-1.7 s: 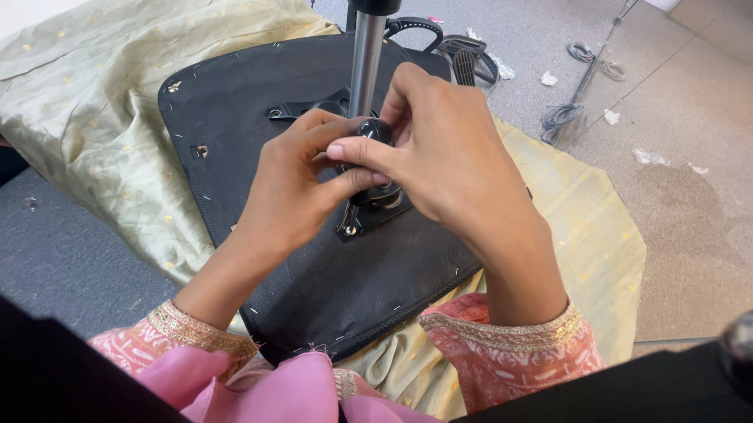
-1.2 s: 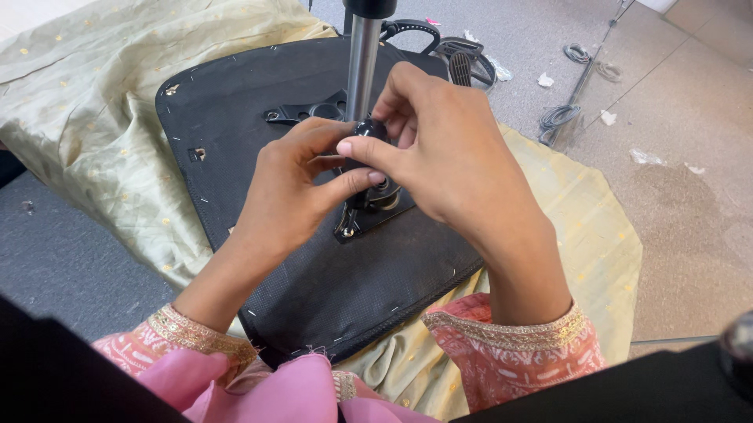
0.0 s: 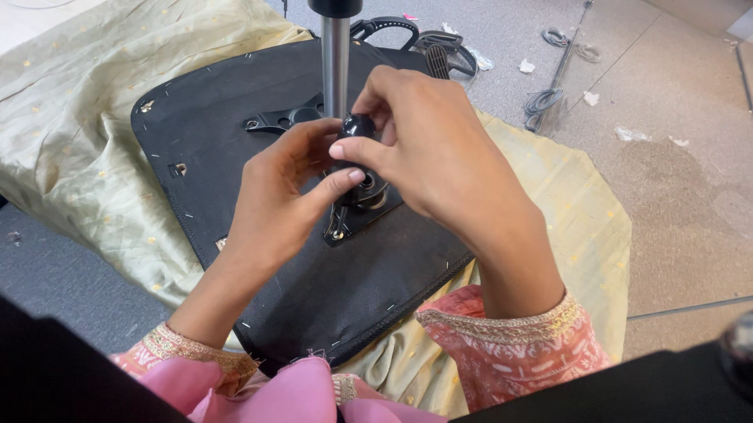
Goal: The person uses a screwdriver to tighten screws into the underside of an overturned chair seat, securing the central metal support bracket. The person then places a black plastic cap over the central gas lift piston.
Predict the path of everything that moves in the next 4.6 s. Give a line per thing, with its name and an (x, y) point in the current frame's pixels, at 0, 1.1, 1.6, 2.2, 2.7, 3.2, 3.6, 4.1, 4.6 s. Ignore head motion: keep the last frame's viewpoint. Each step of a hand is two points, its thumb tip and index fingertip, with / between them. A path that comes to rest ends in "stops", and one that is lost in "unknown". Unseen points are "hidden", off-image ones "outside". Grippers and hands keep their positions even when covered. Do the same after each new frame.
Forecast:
black-handled screwdriver: (349, 168) (349, 165) (349, 161) (341, 161) stops
left hand: (359, 173)/(345, 123) (356, 166)/(346, 125) (355, 170)/(344, 129) (325, 166)/(341, 137) (333, 164)/(346, 139) (334, 168)/(344, 145) (338, 173)/(343, 150) (336, 166)/(347, 136) (341, 171)/(349, 141)
right hand: (337, 151)/(369, 116) (336, 149)/(344, 105) (331, 145)/(371, 118) (329, 145)/(336, 101) (337, 141)/(315, 97) (317, 147)/(335, 107) (318, 145)/(361, 115) (331, 140)/(322, 101) (333, 149)/(317, 104)

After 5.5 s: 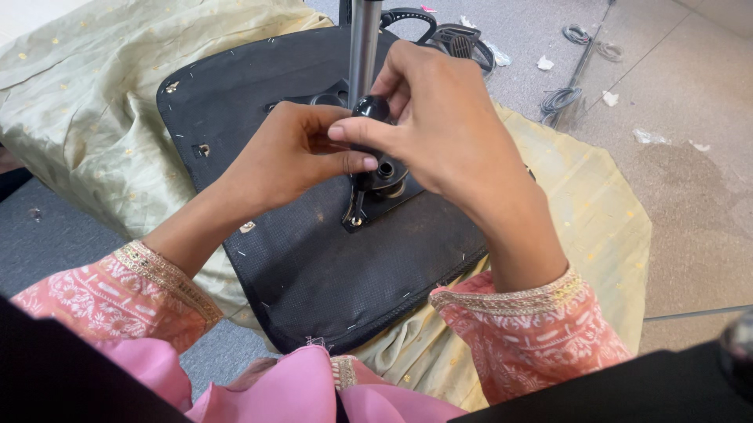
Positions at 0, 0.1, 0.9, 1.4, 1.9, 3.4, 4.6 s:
left hand: (368, 163)/(375, 137) (368, 164)/(375, 139) (369, 171)/(371, 144) (376, 169)/(377, 144) (374, 164)/(374, 144) (374, 176)/(377, 155) (371, 178)/(368, 168)
right hand: (348, 135)/(394, 99) (343, 132)/(397, 101) (375, 136)/(357, 82) (348, 141)/(355, 84) (350, 123)/(403, 114) (362, 154)/(350, 109) (334, 130)/(387, 98)

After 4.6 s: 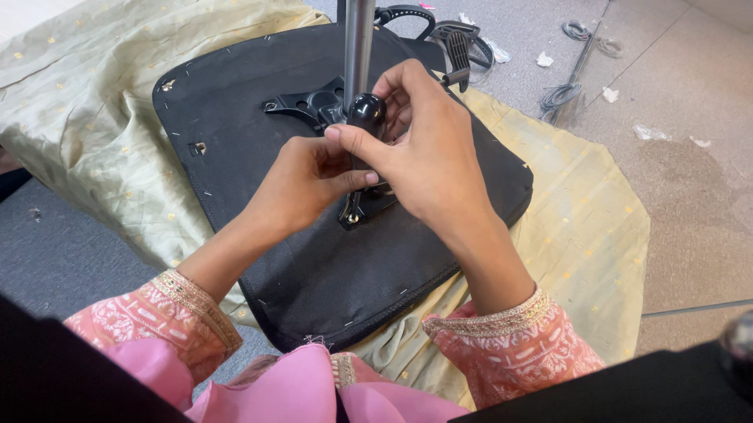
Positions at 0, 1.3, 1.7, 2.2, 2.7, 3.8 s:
black-handled screwdriver: (361, 146) (503, 109) (501, 108) (502, 106) (501, 105) (513, 117)
left hand: (369, 178)/(366, 167) (306, 180)/(307, 202) stops
right hand: (332, 130)/(383, 98) (497, 80)/(526, 65) (494, 78)/(523, 63) (494, 73)/(525, 61) (491, 72)/(524, 62) (511, 82)/(556, 86)

